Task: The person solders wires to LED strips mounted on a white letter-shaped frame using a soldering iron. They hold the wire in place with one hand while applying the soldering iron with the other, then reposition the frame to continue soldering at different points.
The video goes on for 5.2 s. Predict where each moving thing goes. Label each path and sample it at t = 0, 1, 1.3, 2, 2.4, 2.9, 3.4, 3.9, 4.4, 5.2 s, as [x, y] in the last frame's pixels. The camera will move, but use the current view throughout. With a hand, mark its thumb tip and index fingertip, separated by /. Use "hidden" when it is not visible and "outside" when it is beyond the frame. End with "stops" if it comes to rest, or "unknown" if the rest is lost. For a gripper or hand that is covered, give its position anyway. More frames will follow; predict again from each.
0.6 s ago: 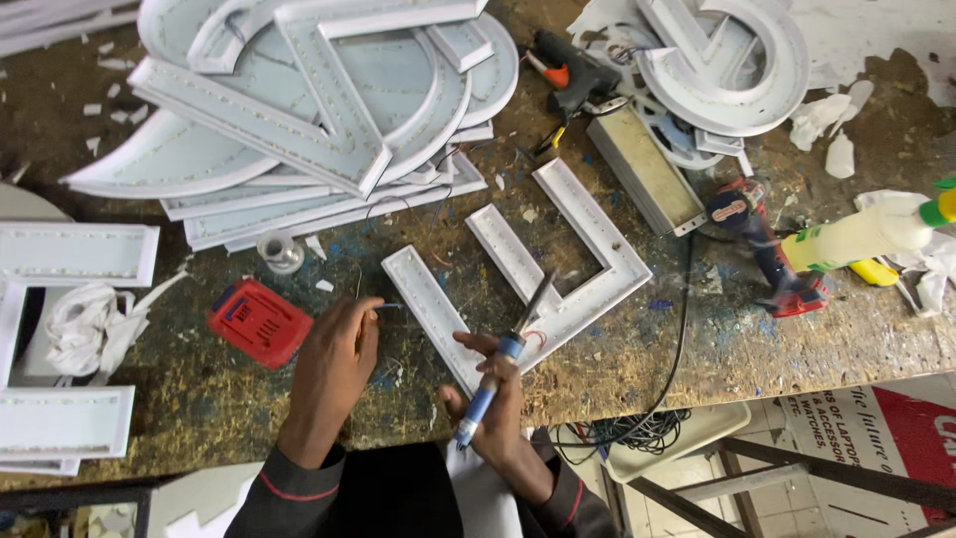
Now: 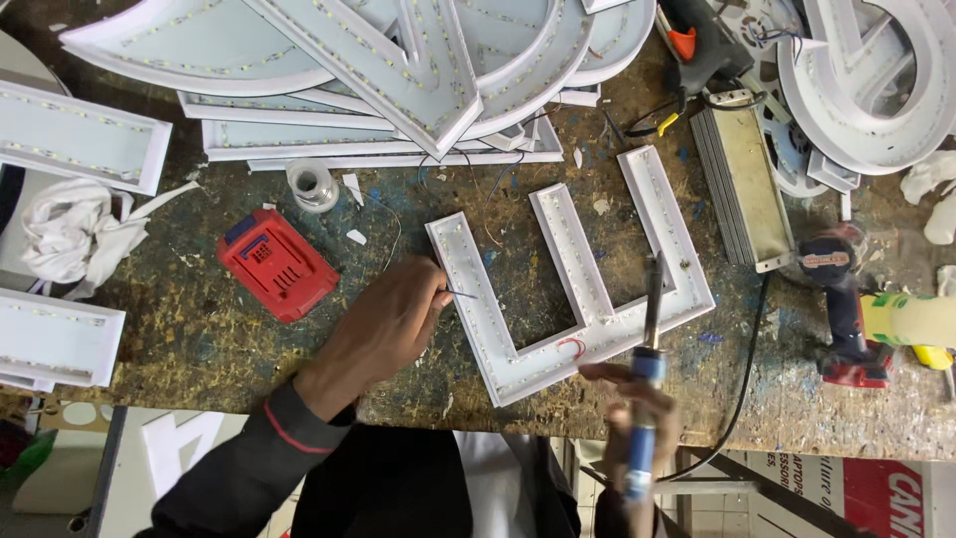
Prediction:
white E-shaped LED letter frame: [580, 276] [605, 249] [605, 260] [636, 208] stops
blue-handled soldering iron: [647, 374] [657, 377] [654, 396] [708, 350] [764, 388] [627, 402] [616, 398] [673, 371] [740, 387] [729, 322]
thin blue wire: [456, 293] [483, 355] [489, 361] [558, 336] [507, 349] [556, 374] [541, 360] [528, 351] [513, 280] [467, 251]
left hand: [446, 299]/[437, 305] [511, 345]/[511, 312] [517, 361]/[519, 328] [580, 331]/[583, 297] [531, 334]/[508, 331] [578, 344]/[545, 353] [553, 334]/[522, 352] [523, 358]/[541, 340] [498, 300]/[508, 291] [428, 262]/[427, 242]
right hand: [612, 407]/[623, 393] [592, 388]/[633, 390] [603, 397]/[633, 411] [665, 344]/[680, 354] [728, 413]/[741, 411] [557, 395]/[605, 415] [562, 397]/[602, 423] [648, 371]/[646, 355] [772, 405]/[752, 386] [716, 345]/[731, 348]

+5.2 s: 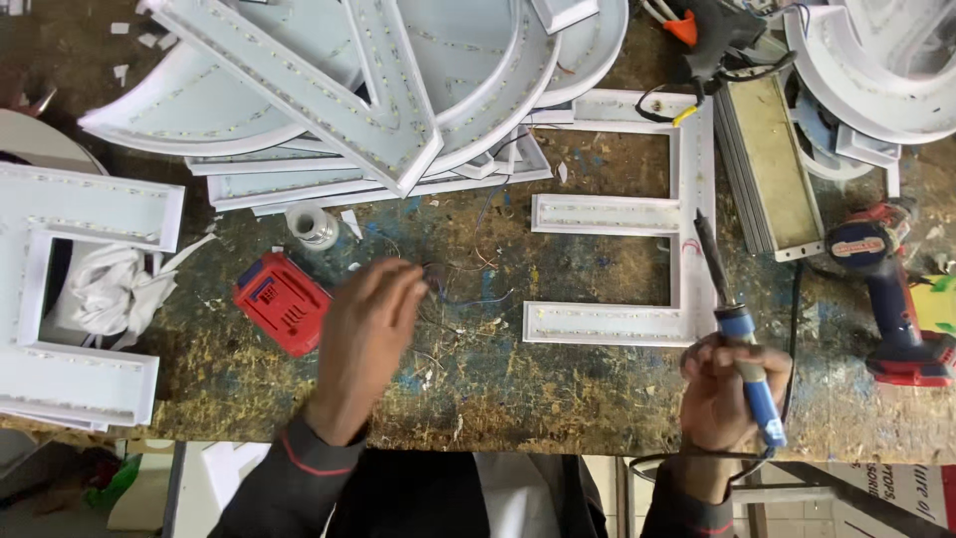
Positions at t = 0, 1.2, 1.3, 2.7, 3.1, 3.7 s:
blue-handled soldering iron: [736, 329] [729, 337] [723, 342] [713, 336] [711, 334] [712, 344]
left hand: [418, 291]/[417, 271] [526, 343]/[525, 347] [547, 334]/[549, 338] [587, 321]/[580, 327] stops
right hand: [725, 353]/[740, 356] [754, 324]/[748, 330] [748, 324]/[743, 333] [735, 312]/[726, 327] [735, 311]/[726, 329] [737, 321]/[730, 339]

